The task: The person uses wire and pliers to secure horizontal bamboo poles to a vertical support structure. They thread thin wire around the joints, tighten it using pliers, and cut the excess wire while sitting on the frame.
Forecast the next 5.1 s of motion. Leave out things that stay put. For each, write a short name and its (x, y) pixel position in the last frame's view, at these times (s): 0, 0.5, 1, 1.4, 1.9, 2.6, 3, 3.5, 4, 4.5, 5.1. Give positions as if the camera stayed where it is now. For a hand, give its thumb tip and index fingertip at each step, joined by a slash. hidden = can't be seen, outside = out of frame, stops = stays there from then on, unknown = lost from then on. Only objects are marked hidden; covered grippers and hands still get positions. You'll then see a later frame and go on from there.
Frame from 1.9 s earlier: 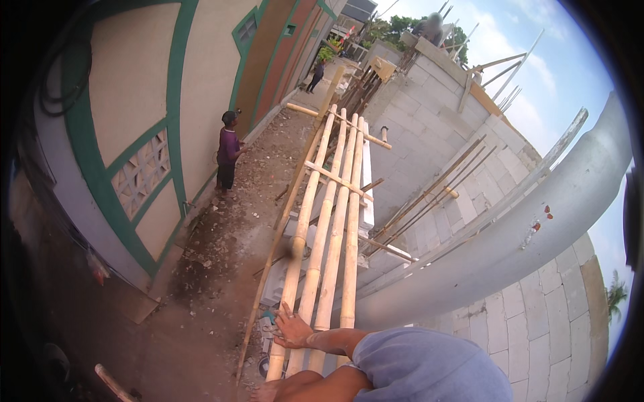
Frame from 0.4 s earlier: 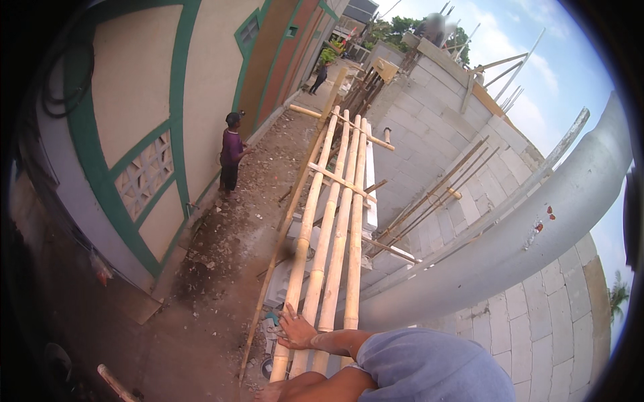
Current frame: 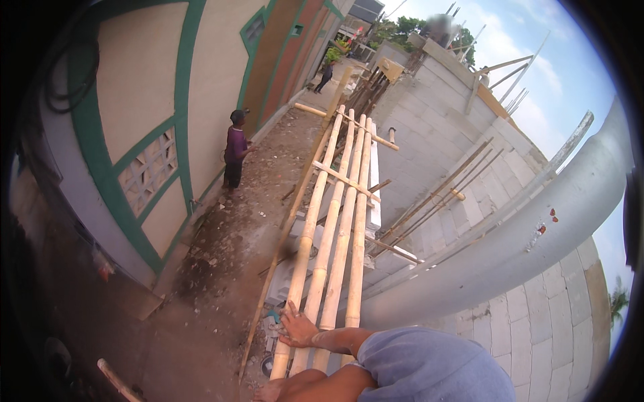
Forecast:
metal pliers with orange bands: (279, 327) (280, 327) (285, 317) (267, 313) outside outside outside outside stops
right hand: (282, 336)/(284, 317) (284, 336)/(285, 316) (284, 324)/(286, 309) (266, 320)/(266, 309) outside outside outside outside outside outside outside

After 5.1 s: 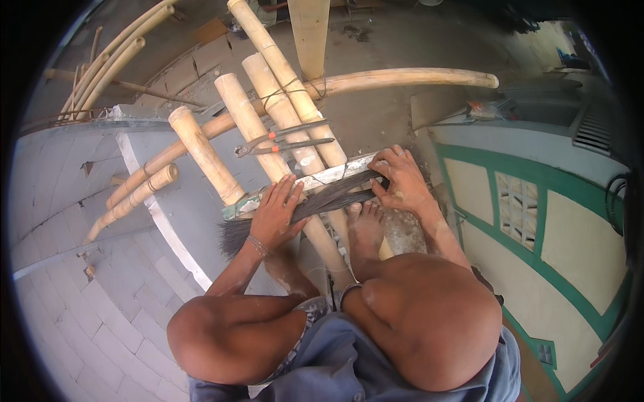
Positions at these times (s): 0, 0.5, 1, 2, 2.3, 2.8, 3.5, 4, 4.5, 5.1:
thin tie wire strands: hidden hidden hidden hidden (384, 182) (564, 167) (393, 171) (381, 176) (384, 182) (533, 151)
right hand: (377, 184)/(372, 168) (389, 178)/(389, 168) (387, 181)/(385, 164) (373, 185)/(373, 183) (388, 188)/(390, 184) (575, 178)/(570, 180) (396, 172)/(395, 166) (386, 182)/(386, 173) (386, 185)/(387, 181) (559, 162)/(562, 172)

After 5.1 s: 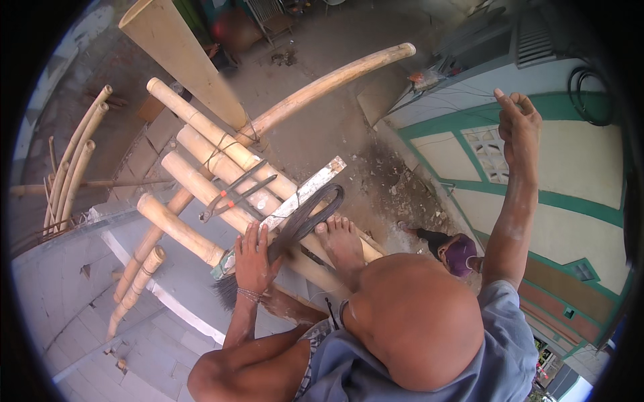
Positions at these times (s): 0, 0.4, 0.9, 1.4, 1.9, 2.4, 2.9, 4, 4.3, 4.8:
thin tie wire strands: (465, 94) (476, 71) (274, 92) (130, 172) (173, 154) (285, 131) (241, 125) (187, 128) (244, 164) (255, 196)
left hand: (281, 257)/(264, 226) (234, 245)/(207, 205) (149, 209)/(124, 184) (134, 203)/(139, 187) (170, 198)/(185, 195) (229, 208)/(233, 200) (248, 205)/(266, 215) (114, 192)/(130, 199) (170, 210)/(163, 213) (238, 213)/(231, 218)
right hand: (496, 91)/(505, 98) (483, 79)/(500, 70) (156, 310)/(127, 242) (201, 111)/(184, 119) (205, 103)/(191, 130) (340, 55)/(319, 59) (248, 130)/(214, 149) (266, 126)/(275, 135) (325, 124)/(335, 125) (280, 185)/(276, 180)

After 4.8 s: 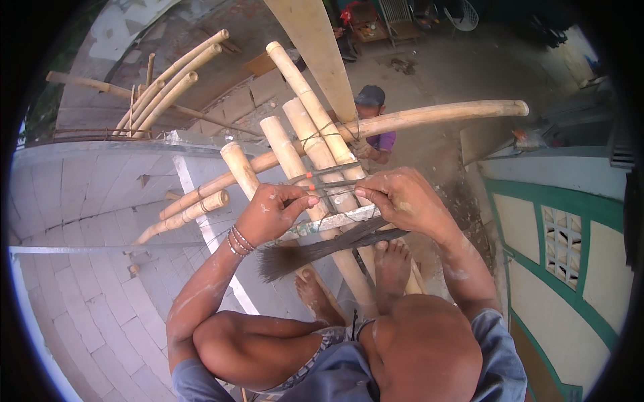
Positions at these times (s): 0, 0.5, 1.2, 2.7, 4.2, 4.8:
thin tie wire strands: (337, 194) (332, 218) (246, 250) (240, 261) (245, 250) (309, 226)
loop of tan twine: hidden hidden hidden (373, 140) (319, 151) (322, 152)
left hand: (316, 202)/(307, 203) (307, 228)/(300, 227) (299, 290)/(289, 286) (293, 294)/(285, 293) (300, 277)/(292, 276) (286, 232)/(283, 236)
right hand: (365, 194)/(362, 188) (365, 214)/(372, 214) (384, 171)/(379, 158) (382, 157)/(398, 156) (340, 161)/(336, 158) (340, 228)/(342, 232)

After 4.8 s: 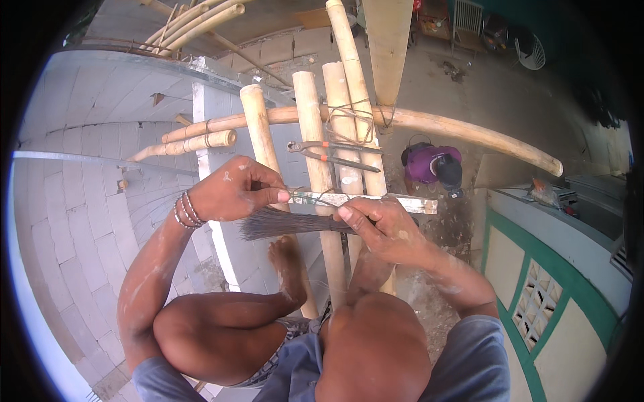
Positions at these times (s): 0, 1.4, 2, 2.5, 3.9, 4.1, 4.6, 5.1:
thin tie wire strands: (310, 199) (332, 233) (253, 180) (261, 163) (280, 140) (267, 143) (260, 137) (253, 152)
left hand: (284, 198)/(279, 200) (310, 226)/(308, 223) (247, 164)/(245, 150) (249, 141)/(265, 149) (279, 103)/(279, 103) (261, 104)/(260, 105) (261, 111)/(262, 111) (258, 109)/(259, 109)
right hand: (341, 214)/(341, 217) (358, 260)/(355, 260) (254, 184)/(258, 201) (259, 176)/(255, 183) (267, 174)/(269, 170) (258, 168)/(259, 167) (251, 142)/(249, 144) (232, 184)/(229, 186)

